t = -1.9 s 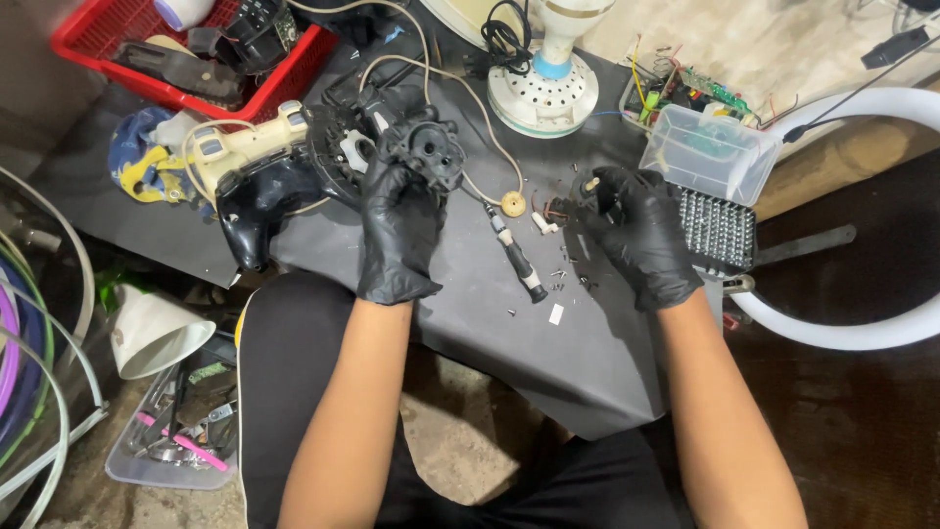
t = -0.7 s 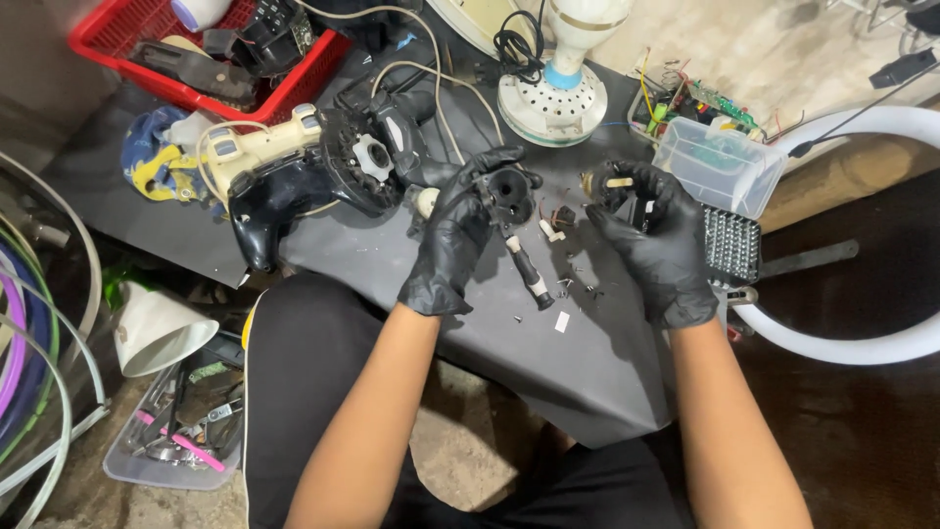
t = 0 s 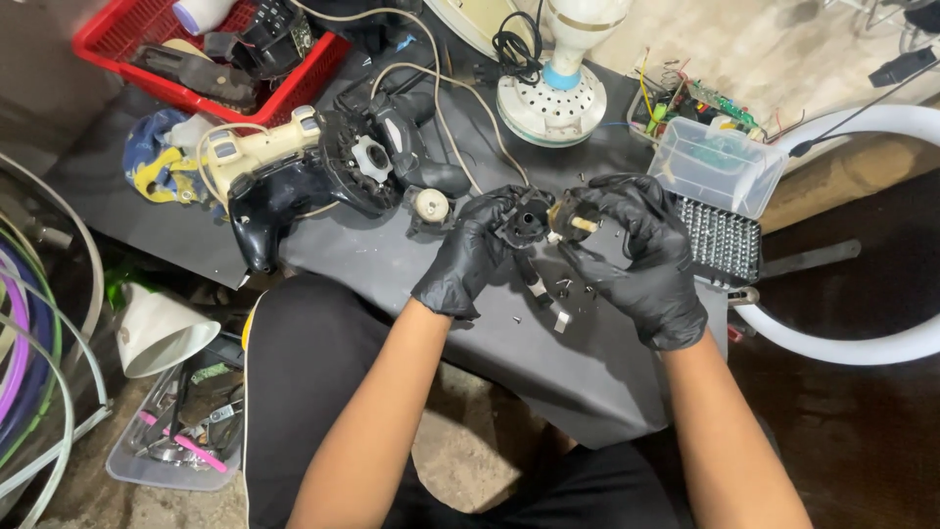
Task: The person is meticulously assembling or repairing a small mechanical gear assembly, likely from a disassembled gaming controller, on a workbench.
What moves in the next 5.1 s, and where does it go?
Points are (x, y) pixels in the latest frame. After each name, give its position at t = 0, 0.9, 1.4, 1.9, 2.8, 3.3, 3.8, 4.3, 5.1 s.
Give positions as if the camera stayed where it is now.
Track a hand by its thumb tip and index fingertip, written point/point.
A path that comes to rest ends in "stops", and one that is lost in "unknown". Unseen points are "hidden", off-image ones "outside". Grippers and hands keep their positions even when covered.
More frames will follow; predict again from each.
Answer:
black cover plate with cream shaft: (579, 220) (531, 230) (542, 238) (544, 243) (601, 205) (562, 242) hidden hidden hidden
small tan gear: (555, 215) hidden hidden hidden (525, 218) (521, 216) (531, 228) (545, 230) (537, 235)
left hand: (516, 196)/(526, 185) (517, 193)/(526, 193) (517, 192)/(527, 190) (521, 191)/(534, 197) (504, 176)/(523, 183) (500, 173)/(518, 175) (527, 196)/(536, 188) (538, 194)/(549, 209) (537, 197)/(545, 189)
right hand: (564, 224)/(582, 189) (547, 242)/(550, 194) (516, 248)/(547, 203) (522, 261)/(548, 202) (567, 215)/(598, 168) (535, 258)/(548, 203) (529, 239)/(534, 209) (536, 235)/(540, 198) (530, 243)/(547, 201)

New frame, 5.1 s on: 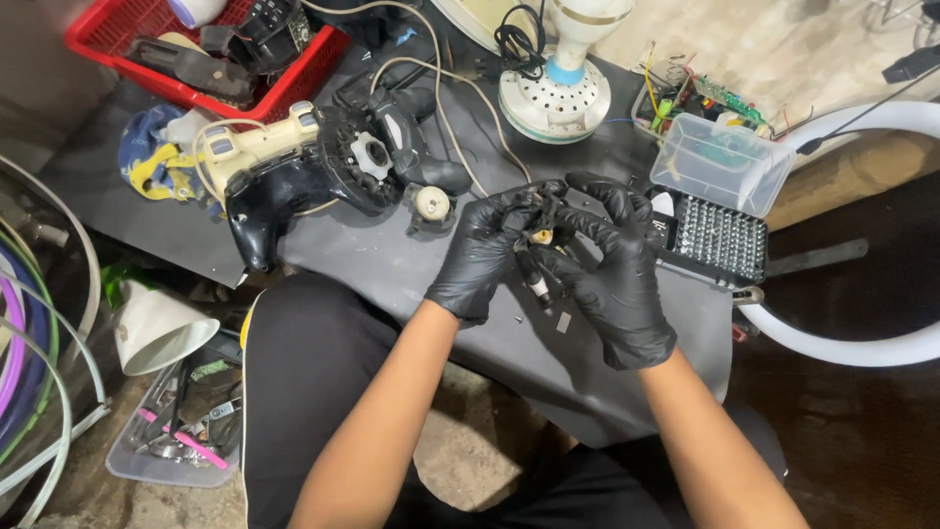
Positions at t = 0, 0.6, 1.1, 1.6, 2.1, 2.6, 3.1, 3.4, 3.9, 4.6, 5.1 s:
small tan gear: (540, 235) (546, 233) (556, 224) (559, 224) (546, 242) (549, 242) (544, 240) (540, 238) (541, 241) (539, 243) (539, 248)
left hand: (541, 196)/(549, 188) (543, 202)/(550, 200) (530, 189)/(556, 192) (533, 195)/(544, 197) (536, 205)/(545, 206) (533, 200)/(544, 201) (540, 205)/(549, 200) (534, 199)/(545, 198) (537, 199)/(546, 200) (538, 204)/(549, 204) (545, 213)/(551, 222)
right hand: (534, 244)/(552, 201) (530, 244)/(547, 210) (533, 242)/(547, 203) (549, 252)/(569, 213) (534, 262)/(547, 215) (542, 257)/(550, 223) (547, 250)/(557, 217) (541, 252)/(545, 218) (542, 259)/(543, 225) (548, 260)/(548, 235) (547, 253)/(552, 234)

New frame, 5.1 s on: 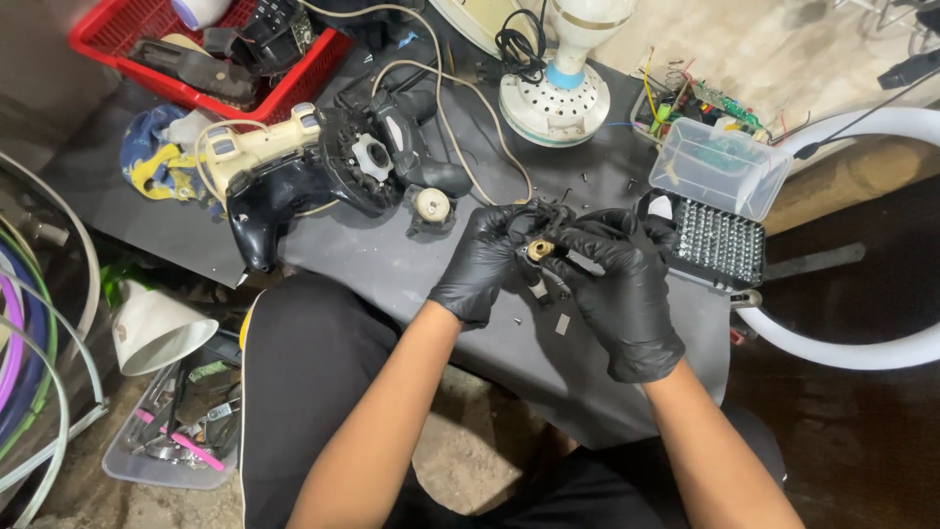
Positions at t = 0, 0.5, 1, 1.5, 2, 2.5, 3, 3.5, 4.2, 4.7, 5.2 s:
black cover plate with cream shaft: (562, 258) (562, 258) (562, 258) (562, 258) (559, 255) (571, 255) (575, 239) (551, 246) (540, 244) (537, 239) (545, 244)
small tan gear: (539, 250) (532, 245) (534, 248) (530, 238) (526, 236) (528, 233) (531, 235) (525, 243) hidden hidden hidden
left hand: (545, 215)/(552, 224) (538, 213)/(541, 222) (542, 210)/(547, 222) (527, 200)/(535, 210) (527, 196)/(536, 205) (524, 192)/(533, 188) (541, 199)/(551, 195) (531, 196)/(542, 202) (530, 188)/(539, 204) (521, 191)/(532, 205) (539, 204)/(543, 212)
right hand: (547, 255)/(553, 236) (549, 256)/(548, 232) (542, 263)/(547, 239) (593, 234)/(597, 212) (574, 249)/(559, 229) (595, 260)/(587, 244) (578, 244)/(585, 223) (560, 242)/(569, 223) (558, 250)/(551, 203) (517, 254)/(554, 197) (520, 249)/(544, 207)

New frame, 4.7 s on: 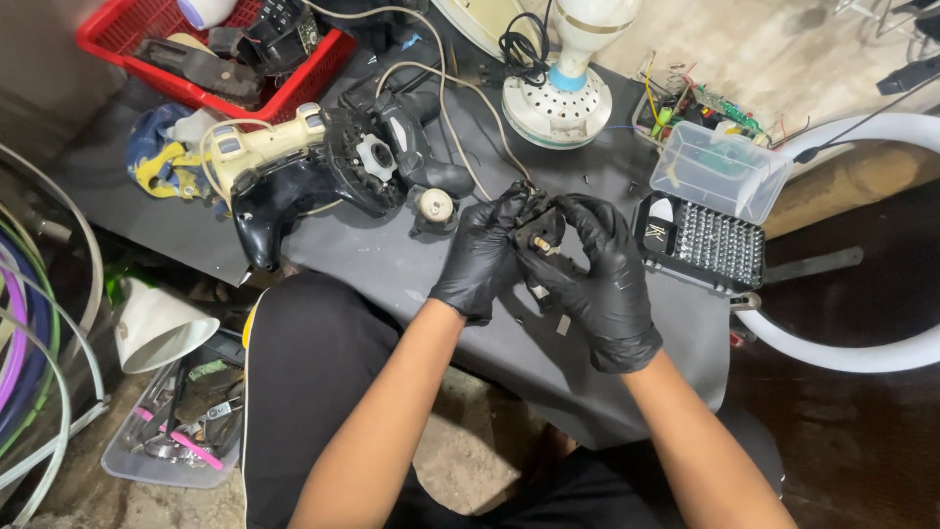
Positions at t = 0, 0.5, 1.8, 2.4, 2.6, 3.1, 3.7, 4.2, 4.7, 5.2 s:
black cover plate with cream shaft: (540, 240) (548, 244) (547, 243) (545, 238) (544, 238) (549, 239) (549, 237) (552, 238) (596, 213) (601, 201)
left hand: (524, 192)/(535, 206) (542, 205)/(546, 213) (534, 200)/(541, 210) (524, 196)/(532, 202) (534, 194)/(543, 197) (545, 200)/(552, 201) (533, 196)/(538, 193) (538, 199)/(540, 195) (518, 188)/(530, 190) (511, 184)/(524, 190)
right hand: (520, 254)/(558, 198) (523, 249)/(547, 207) (528, 244)/(560, 204) (531, 246)/(565, 201) (530, 250)/(564, 201) (526, 256)/(568, 201) (533, 253)/(570, 192) (532, 253)/(567, 196) (585, 222)/(606, 186) (590, 211)/(611, 175)

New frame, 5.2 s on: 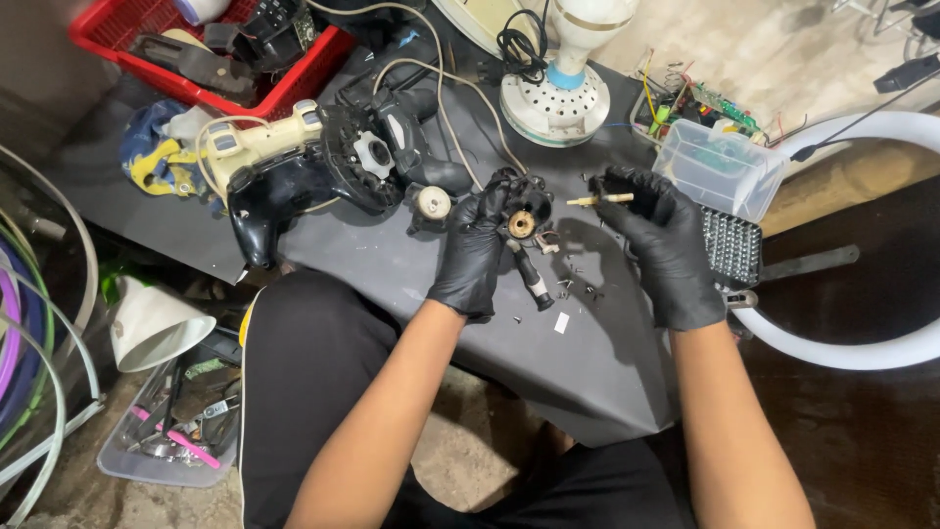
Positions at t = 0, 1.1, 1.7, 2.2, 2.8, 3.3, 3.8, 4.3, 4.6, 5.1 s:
black plastic gear housing: (524, 210) (522, 214) (516, 209) (522, 210) (508, 200) (504, 207) (507, 204) (511, 204) stops
black cover plate with cream shaft: (599, 198) (572, 235) stops
small tan gear: (521, 223) (519, 226) (513, 218) (523, 228) (579, 191) (561, 190) (540, 190) stops
cream gear wheel: hidden hidden hidden hidden hidden hidden hidden (570, 202) (564, 201) (537, 210)
left hand: (509, 181)/(522, 188) (515, 184)/(525, 184) (507, 183)/(510, 175) (520, 188)/(520, 178) (483, 178)/(489, 168) (483, 168)/(491, 163) (486, 166)/(488, 157) (495, 179)/(498, 166) stops
right hand: (588, 208)/(609, 172) (574, 213)/(575, 201) (538, 228)/(547, 207) (526, 230)/(537, 217) (574, 201)/(579, 198) (502, 228)/(515, 193) (536, 203)/(557, 168) (584, 201)/(581, 164) (569, 206)/(581, 169) (536, 212)/(547, 184)

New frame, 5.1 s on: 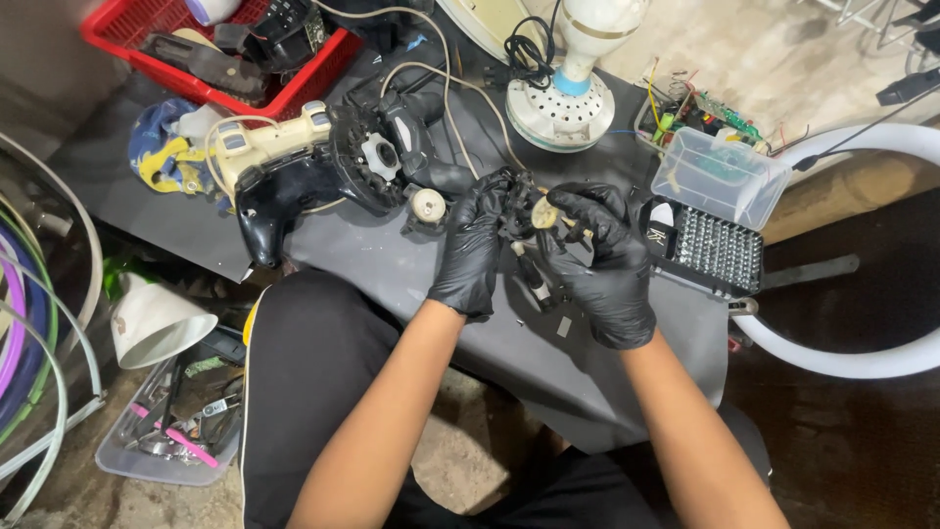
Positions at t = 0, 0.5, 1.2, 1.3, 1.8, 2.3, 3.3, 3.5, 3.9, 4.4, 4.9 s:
black plastic gear housing: (520, 210) (522, 209) (529, 216) (530, 218) (530, 217) (531, 217) (536, 223) (541, 225) (530, 213) (525, 205) (520, 199)
black cover plate with cream shaft: (577, 239) (577, 239) (577, 239) (577, 239) (577, 239) (577, 239) (577, 239) (577, 239) (577, 239) (587, 226) (593, 214)
cream gear wheel: (545, 215) (532, 210) (537, 222) (537, 227) (537, 223) (538, 222) (538, 232) (541, 234) (534, 216) (528, 205) (523, 201)
left hand: (502, 183)/(509, 168) (509, 180)/(510, 169) (524, 187)/(527, 178) (528, 187)/(532, 179) (527, 185)/(528, 176) (532, 192)/(533, 185) (539, 193)/(538, 183) (544, 198)/(548, 190) (500, 178)/(515, 179) (514, 179)/(518, 179) (511, 173)/(520, 172)
right hand: (544, 216)/(555, 189) (532, 230)/(539, 205) (536, 230)/(545, 204) (537, 236)/(541, 206) (533, 242)/(552, 234) (537, 237)/(550, 238) (547, 236)/(545, 228) (553, 236)/(549, 228) (584, 200)/(589, 190) (548, 256)/(552, 239) (563, 254)/(562, 243)

